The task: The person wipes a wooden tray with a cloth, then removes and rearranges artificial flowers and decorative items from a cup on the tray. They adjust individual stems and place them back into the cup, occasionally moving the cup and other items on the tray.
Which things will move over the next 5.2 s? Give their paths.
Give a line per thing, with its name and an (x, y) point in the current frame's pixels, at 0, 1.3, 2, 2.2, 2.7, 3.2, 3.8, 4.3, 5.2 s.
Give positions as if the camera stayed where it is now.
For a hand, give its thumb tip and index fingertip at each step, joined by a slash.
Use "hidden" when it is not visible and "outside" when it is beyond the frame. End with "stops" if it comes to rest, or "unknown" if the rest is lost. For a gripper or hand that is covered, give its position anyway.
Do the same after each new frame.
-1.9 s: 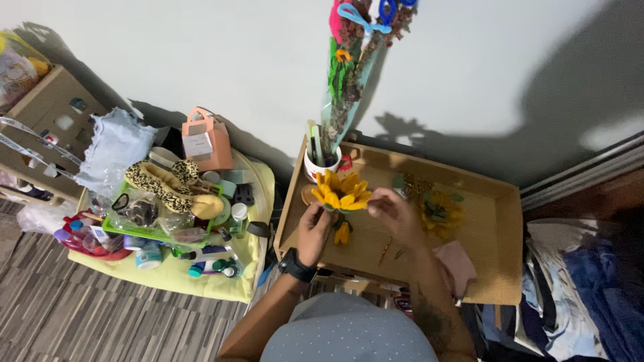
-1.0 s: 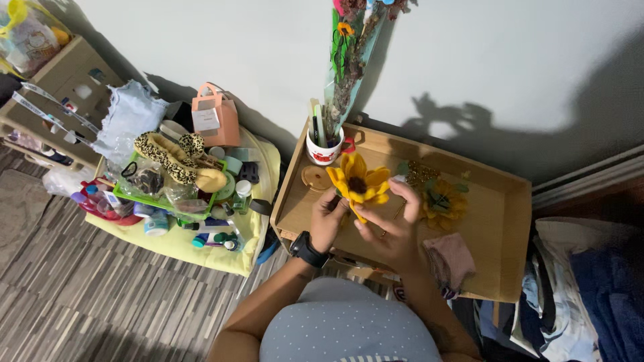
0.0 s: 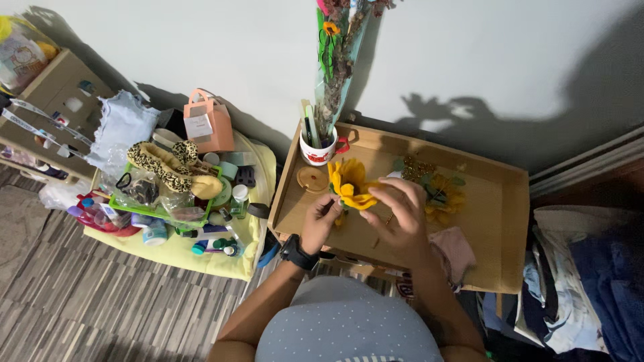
large yellow artificial sunflower: (351, 187) (353, 203) (358, 202) (356, 203) (352, 204) (356, 209) (357, 211) (351, 212) (359, 209)
left hand: (341, 203)/(345, 203) (341, 218)/(353, 211) (354, 225)/(348, 196) (343, 223)/(347, 202) (328, 214)/(343, 215) (342, 222)/(351, 211) (335, 218)/(348, 212) (330, 208)/(343, 219) (336, 212)/(351, 202)
right hand: (363, 214)/(374, 192) (375, 204)/(375, 195) (381, 209)/(389, 209) (380, 209)/(385, 208) (385, 198)/(384, 186) (370, 213)/(372, 207) (368, 203)/(372, 184) (358, 216)/(359, 208) (373, 196)/(378, 190)

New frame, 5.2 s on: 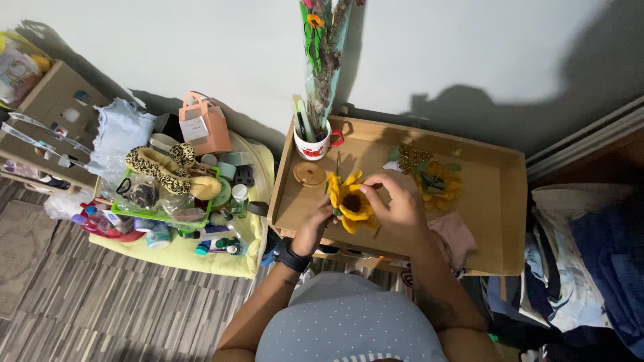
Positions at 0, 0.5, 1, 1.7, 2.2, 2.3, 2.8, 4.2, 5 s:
large yellow artificial sunflower: (350, 202) (354, 210) (355, 211) (350, 210) (354, 216) (354, 214) (346, 204) (351, 212) (347, 204)
left hand: (329, 207)/(343, 196) (338, 212)/(346, 208) (336, 218)/(347, 202) (338, 216)/(347, 209) (338, 214)/(349, 213) (335, 213)/(345, 203) (350, 227)/(341, 187) (343, 232)/(348, 215) (338, 230)/(342, 205)
right hand: (362, 189)/(366, 183) (363, 214)/(365, 210) (358, 195)/(360, 184) (361, 211)/(360, 204) (357, 196)/(356, 182) (357, 191)/(359, 182) (353, 192)/(359, 188) (351, 204)/(342, 188) (365, 195)/(362, 178)

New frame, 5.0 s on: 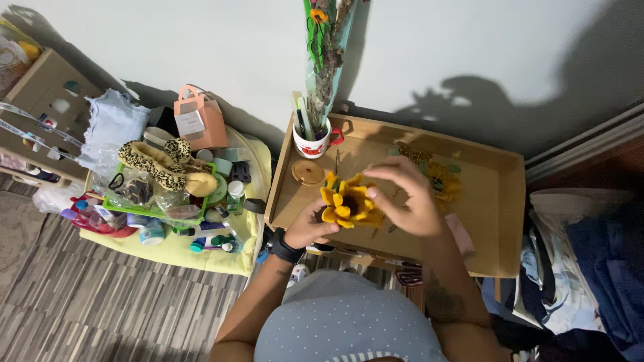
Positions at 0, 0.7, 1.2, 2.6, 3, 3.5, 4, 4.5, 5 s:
large yellow artificial sunflower: (349, 202) (341, 185) (332, 178) (338, 190) (350, 209) (357, 234) (360, 214) (353, 205) (356, 204)
left hand: (338, 227)/(343, 202) (333, 206)/(327, 171) (328, 197)/(324, 175) (323, 205)/(331, 193) (331, 218)/(342, 213) (336, 239)/(350, 225) (334, 223)/(344, 209) (326, 216)/(340, 208) (329, 214)/(343, 204)
right hand: (368, 194)/(366, 176) (350, 212)/(355, 201) (343, 219)/(345, 214) (362, 215)/(362, 208) (368, 198)/(365, 191) (360, 196)/(356, 200) (366, 193)/(365, 188) (361, 186)/(362, 182) (366, 188)/(362, 178)

